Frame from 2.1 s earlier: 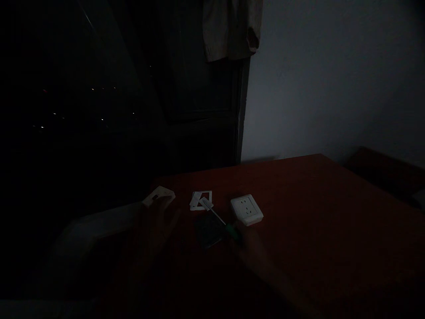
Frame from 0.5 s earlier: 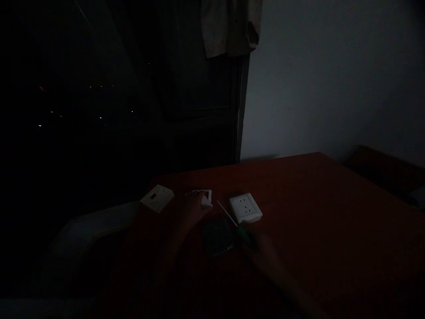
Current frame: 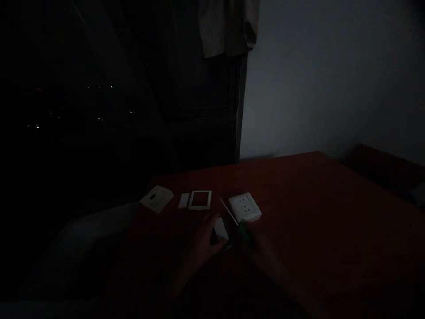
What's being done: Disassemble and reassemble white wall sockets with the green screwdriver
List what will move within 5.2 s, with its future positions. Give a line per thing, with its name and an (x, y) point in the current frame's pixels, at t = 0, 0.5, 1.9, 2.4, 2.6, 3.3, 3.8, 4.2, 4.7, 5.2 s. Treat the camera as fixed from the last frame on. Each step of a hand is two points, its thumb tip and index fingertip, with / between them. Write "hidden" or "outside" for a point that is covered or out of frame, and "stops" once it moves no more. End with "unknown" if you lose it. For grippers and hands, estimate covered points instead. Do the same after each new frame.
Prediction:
green-handled screwdriver: (242, 229) (237, 229) (231, 228) (233, 230) (232, 231) (238, 231) (238, 230) (238, 231) (238, 231) (228, 229)
white switch rocker: (221, 229) (222, 233) (224, 239) stops
white switch rocker: (184, 200) (184, 200) (184, 200) (184, 200) (184, 200) (185, 200) (182, 200) (212, 240) stops
left hand: (222, 239)/(223, 214) (219, 235)/(219, 216) (222, 236)/(223, 224) (220, 235)/(222, 222) (220, 236)/(223, 223) (183, 207)/(193, 192) (184, 207)/(186, 192) (211, 250)/(216, 224) (210, 246)/(210, 224) (211, 241)/(207, 227)
right hand: (242, 240)/(237, 227) (235, 235)/(232, 234) (227, 231)/(230, 233) (227, 235)/(230, 235) (226, 237)/(229, 234) (235, 235)/(232, 236) (235, 236)/(233, 237) (235, 236)/(232, 236) (235, 236)/(232, 235) (222, 237)/(227, 228)

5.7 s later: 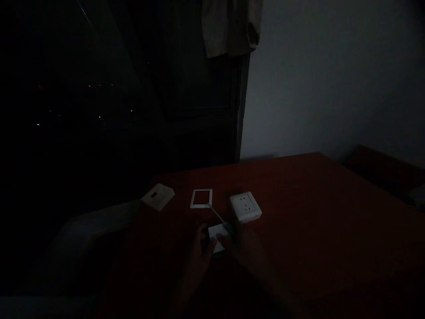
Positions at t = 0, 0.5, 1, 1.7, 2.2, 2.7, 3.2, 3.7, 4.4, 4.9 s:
green-handled screwdriver: (229, 228) (240, 230) (244, 232) stops
dark switch base: (219, 239) (220, 239) (220, 239) (220, 239) (222, 239) (222, 239) (223, 238) (224, 239) (206, 229) hidden
white switch rocker: (224, 235) (226, 237) (226, 237) (226, 237) (226, 237) (228, 235) (228, 234) (228, 234) (210, 224) hidden
white switch rocker: (214, 238) (216, 239) (216, 239) (216, 239) (216, 239) (219, 239) (220, 238) (220, 239) (201, 228) hidden
white square cover frame: (201, 198) (201, 198) (202, 199) (212, 211) (223, 238) (223, 237) (224, 237) (224, 237) (206, 226) hidden
left hand: (212, 238)/(206, 225) (204, 236)/(203, 223) (203, 207)/(202, 188) (216, 222)/(213, 197) (224, 257)/(224, 222) (224, 255)/(224, 222) (225, 255)/(223, 222) (225, 259)/(224, 222) (206, 239)/(202, 210) unknown
right hand: (223, 235)/(228, 226) (237, 235)/(233, 234) (241, 239)/(238, 241) (242, 238)/(238, 240) (241, 237)/(238, 239) (242, 238)/(239, 239) (242, 239)/(237, 237) (242, 239)/(238, 239) (243, 241)/(239, 240) (243, 241)/(240, 243)

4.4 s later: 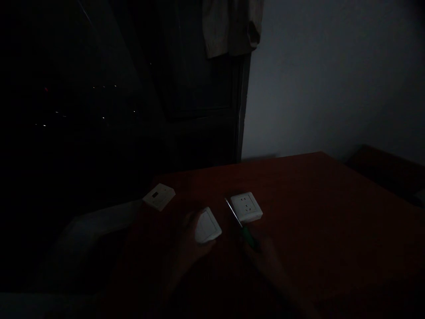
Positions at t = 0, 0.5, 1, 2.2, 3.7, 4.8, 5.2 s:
green-handled screwdriver: (245, 232) (246, 232) (248, 230) (267, 245) (269, 264) (267, 251) (267, 250)
dark switch base: (207, 229) hidden hidden (148, 223) stops
white switch rocker: (211, 224) hidden hidden (153, 222) stops
white switch rocker: (202, 228) hidden hidden (145, 221) stops
white square cover frame: (207, 226) hidden hidden (148, 222) stops
white wall socket: (246, 207) (246, 207) (246, 207) (231, 225) (231, 224) (229, 227) (229, 227)
white square cover frame: (246, 206) (246, 206) (246, 206) (231, 224) (232, 224) (210, 203) (212, 204)
right hand: (244, 241)/(240, 241) (244, 241)/(241, 243) (245, 238)/(243, 242) (271, 258)/(265, 241) (273, 264)/(264, 261) (271, 256)/(263, 243) (271, 258)/(265, 244)

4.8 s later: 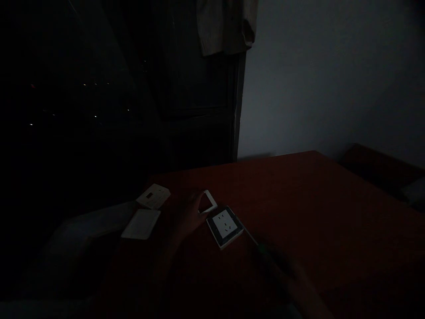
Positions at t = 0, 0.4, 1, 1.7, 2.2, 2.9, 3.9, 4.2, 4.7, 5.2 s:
green-handled screwdriver: (262, 249) (262, 249) (272, 221) (263, 210) (258, 206) (254, 205) (247, 203) stops
white wall socket: (224, 226) (224, 226) (233, 226) stops
left hand: (209, 210)/(208, 191) (208, 209)/(211, 195) (233, 243)/(232, 212) stops
right hand: (266, 254)/(258, 242) (266, 256)/(260, 243) (290, 227)/(286, 214) (266, 200)/(265, 192) (259, 194)/(260, 190) (249, 194)/(254, 189) (246, 199)/(238, 183) (248, 187)/(248, 180) (248, 195)/(242, 182) (246, 197)/(239, 180)

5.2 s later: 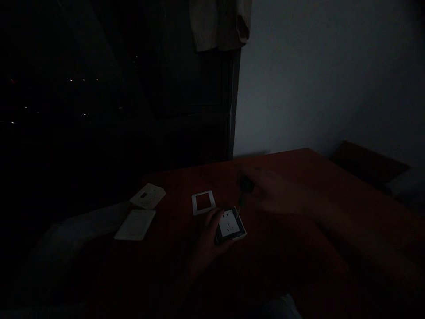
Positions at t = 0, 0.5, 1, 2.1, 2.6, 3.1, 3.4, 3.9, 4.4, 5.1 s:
right hand: (243, 193)/(235, 177) (243, 184)/(244, 178) (245, 192)/(236, 180) (245, 185)/(246, 178) (247, 186)/(241, 175) (246, 194)/(239, 181) (248, 195)/(236, 180) (247, 197)/(242, 182) (246, 189)/(247, 183) (245, 187)/(246, 180)

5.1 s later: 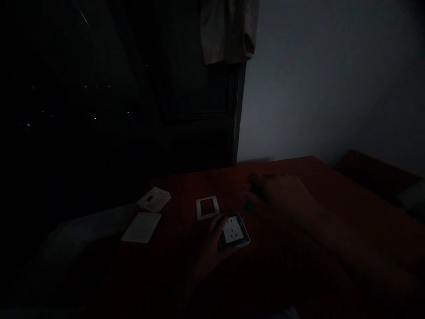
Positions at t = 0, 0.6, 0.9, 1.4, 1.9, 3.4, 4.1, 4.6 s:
green-handled screwdriver: (250, 205) (252, 205) (251, 204) (268, 203) (287, 221) (279, 230) stops
left hand: (235, 248)/(231, 217) (234, 248)/(230, 218) (234, 248)/(231, 217) (236, 245)/(234, 216) (240, 225)/(242, 229) (240, 221)/(242, 224) (241, 225)/(244, 225) (239, 219)/(235, 222)
right hand: (251, 193)/(251, 186) (258, 198)/(248, 186) (254, 204)/(244, 185) (280, 201)/(267, 187) (299, 216)/(293, 207) (294, 223)/(288, 215) stops

